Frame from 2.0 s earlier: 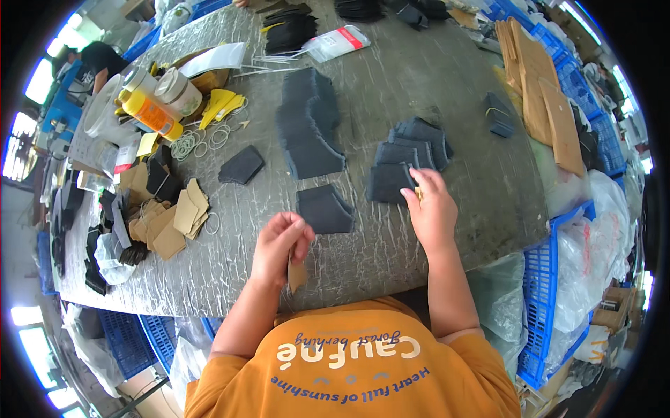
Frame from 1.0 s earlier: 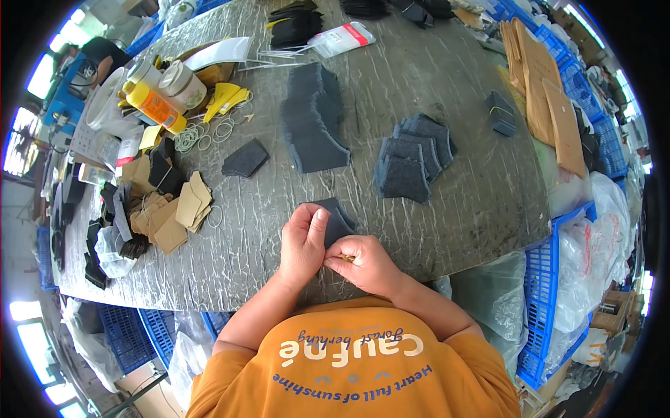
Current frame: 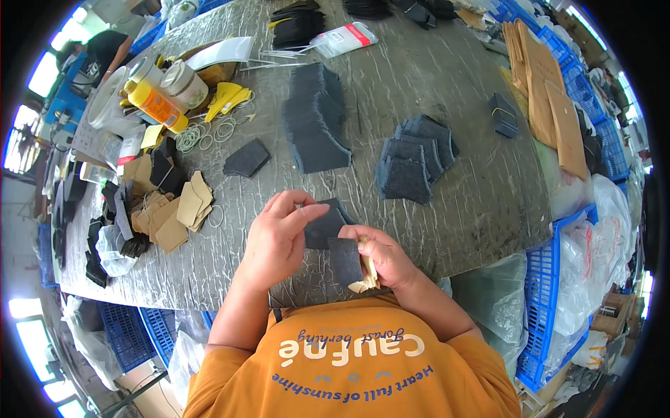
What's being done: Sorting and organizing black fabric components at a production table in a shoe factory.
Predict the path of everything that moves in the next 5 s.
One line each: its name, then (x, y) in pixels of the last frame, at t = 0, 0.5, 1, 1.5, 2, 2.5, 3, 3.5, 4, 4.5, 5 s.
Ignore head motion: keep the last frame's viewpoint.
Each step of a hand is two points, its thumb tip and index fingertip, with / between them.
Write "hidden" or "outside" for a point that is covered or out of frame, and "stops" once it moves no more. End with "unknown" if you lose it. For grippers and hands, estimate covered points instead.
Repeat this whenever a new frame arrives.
small stack of grey fabric pieces: (328, 224) (328, 224) (328, 224) (328, 224) (328, 224) (336, 223) (343, 213) stops
black pentagonal patch: (344, 260) (318, 225) (322, 231) (323, 230) (322, 229) (330, 227) hidden hidden hidden hidden hidden
black pentagonal patch: hidden hidden hidden hidden hidden hidden (326, 252) (328, 253) (328, 216) stops
crumpled tan backing paper: (366, 272) (405, 235) (407, 250) (390, 256) (382, 248) (375, 241) (359, 247) (350, 271) (485, 243) hidden hidden
left hand: (295, 222)/(321, 209) (286, 227)/(280, 224) (303, 220)/(301, 221) (304, 221)/(301, 221) (305, 222)/(301, 220) (308, 223)/(306, 220) (322, 205)/(324, 198) (332, 211)/(343, 219) (296, 216)/(295, 217) (301, 212)/(300, 214) (301, 212)/(300, 212)
right hand: (356, 245)/(342, 244) (422, 206)/(418, 212) (406, 231)/(416, 223) (374, 253)/(370, 243) (359, 274)/(347, 256) (358, 239)/(363, 217) (338, 252)/(338, 244) (332, 261)/(331, 261) (506, 238)/(508, 233) (508, 279)/(513, 286) (451, 234)/(452, 223)

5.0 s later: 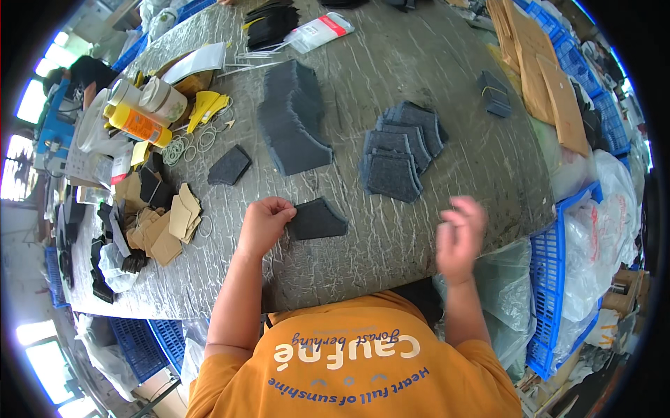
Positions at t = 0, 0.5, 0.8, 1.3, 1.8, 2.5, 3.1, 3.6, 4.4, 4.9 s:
small stack of grey fabric pieces: (319, 218) (319, 218) (319, 218) (319, 218) (379, 188) (398, 145) (401, 150) stops
black pentagonal patch: (315, 219) (313, 218) (313, 219) (308, 213) (378, 188) (399, 147) stops
stack of black pentagonal patches: (229, 166) (229, 166) (229, 166) (229, 166) (229, 166) (225, 166) (291, 208) (292, 243) (297, 243) (288, 240)
left hand: (291, 213)/(290, 213) (292, 211)/(290, 211) (292, 211)/(292, 211) (292, 206)/(289, 203) (289, 166)/(278, 147) (287, 167)/(269, 143) (299, 214)/(292, 189) (270, 216)/(308, 207) (309, 253)/(314, 206) (308, 237)/(312, 218)
right hand: (447, 226)/(447, 215) (343, 270)/(334, 234) (342, 271)/(335, 234) (317, 261)/(308, 226) (384, 192)/(389, 159) (404, 157)/(416, 131) (299, 222)/(302, 204) (307, 240)/(306, 235) (312, 251)/(312, 249) (334, 238)/(325, 236)

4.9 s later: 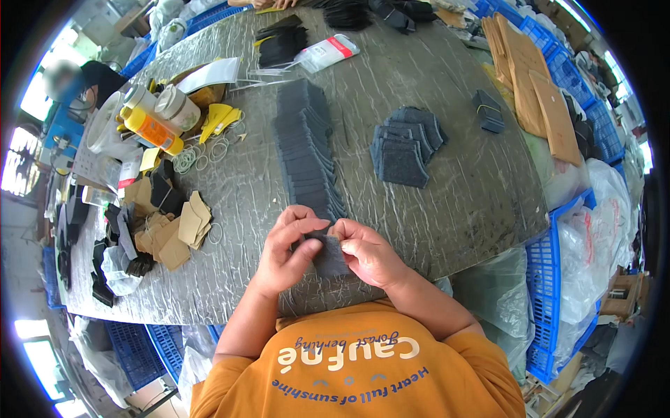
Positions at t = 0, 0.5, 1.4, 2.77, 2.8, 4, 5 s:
stack of black pentagonal patches: (300, 245) (271, 257) hidden hidden hidden (282, 275) hidden
black pentagonal patch: (330, 255) (313, 230) (319, 237) hidden hidden hidden hidden
black pentagonal patch: hidden hidden hidden (316, 234) (316, 234) (317, 256) (316, 256)
left hand: (318, 243)/(321, 226) (284, 231)/(280, 227) (298, 228)/(298, 227) (293, 229)/(292, 228) (293, 230)/(292, 228) (295, 248)/(294, 247) (297, 248)/(295, 246)
right hand: (340, 245)/(332, 244) (405, 205)/(406, 207) (354, 264)/(352, 258) (356, 262)/(355, 256) (356, 262)/(355, 256) (357, 282)/(351, 277) (353, 280)/(354, 278)

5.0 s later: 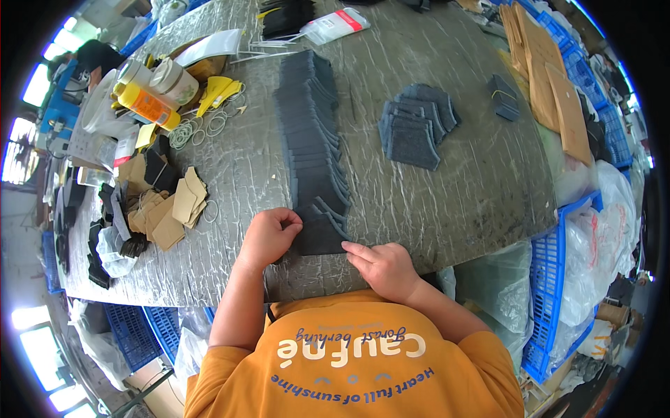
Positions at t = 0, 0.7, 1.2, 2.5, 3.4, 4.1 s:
black pentagonal patch: (317, 236) (333, 229) hidden hidden hidden hidden
grey fabric pieces with black patches: (321, 230) (335, 225) hidden (323, 219) stops
left hand: (297, 227)/(295, 225) (307, 226)/(301, 225) (347, 233)/(332, 200) (275, 222)/(273, 219) (291, 227)/(289, 225) (294, 228)/(290, 226)
right hand: (355, 264)/(356, 261) (348, 235)/(351, 213) (334, 242)/(332, 238) (371, 233)/(376, 230) (356, 253)/(356, 248) (349, 261)/(337, 246)

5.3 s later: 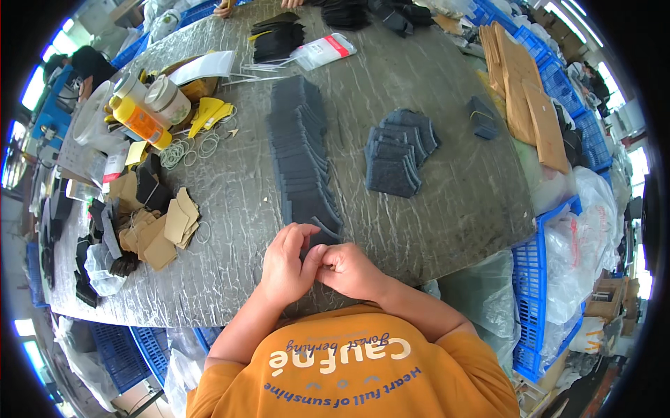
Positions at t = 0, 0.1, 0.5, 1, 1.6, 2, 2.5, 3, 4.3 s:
black pentagonal patch: hidden hidden (294, 292) (301, 246) (310, 244) (311, 244) (310, 243) hidden hidden
grey fabric pieces with black patches: (315, 240) (315, 240) (315, 240) (315, 240) (315, 240) (315, 240) (315, 240) (318, 252) (318, 255)
tan backing paper scraps: hidden hidden (328, 299) (387, 257) (371, 259) hidden hidden hidden hidden
left hand: (320, 249)/(313, 233) (318, 252)/(310, 236) (293, 271)/(297, 267) (272, 245)/(269, 245) (283, 238)/(281, 238) (286, 237)/(283, 238) (287, 236)/(284, 237) (296, 273)/(297, 271) (291, 254)/(289, 255)
right hand: (312, 272)/(310, 270) (308, 275)/(306, 273) (305, 270)/(288, 263) (386, 225)/(390, 223) (359, 258)/(360, 253) (350, 263)/(350, 258) (347, 269)/(339, 258) (340, 267)/(347, 262) (353, 274)/(351, 271)

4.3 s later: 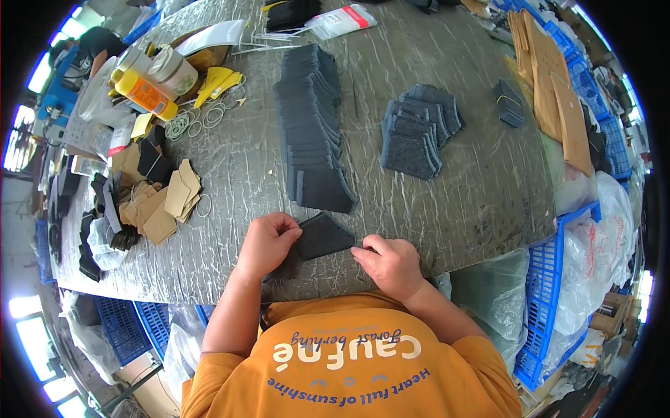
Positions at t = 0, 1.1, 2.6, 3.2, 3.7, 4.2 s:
stack of black pentagonal patches: (285, 268) hidden (314, 257) (293, 248) hidden hidden
grey fabric pieces with black patches: (323, 235) (321, 234) (397, 161) stops
black pentagonal patch: hidden hidden hidden (333, 272) (316, 223) (320, 221)
tan backing paper scraps: hidden hidden hidden (357, 288) (393, 245) hidden
left hand: (296, 232)/(294, 232) (297, 230)/(291, 225) (343, 286)/(331, 222) (316, 244)/(317, 228) (284, 220)/(281, 219) (301, 209)/(298, 210)
right hand: (361, 258)/(359, 255) (351, 259)/(345, 246) (324, 266)/(322, 262) (342, 256)/(330, 259) (403, 211)/(403, 214) (361, 255)/(357, 248)

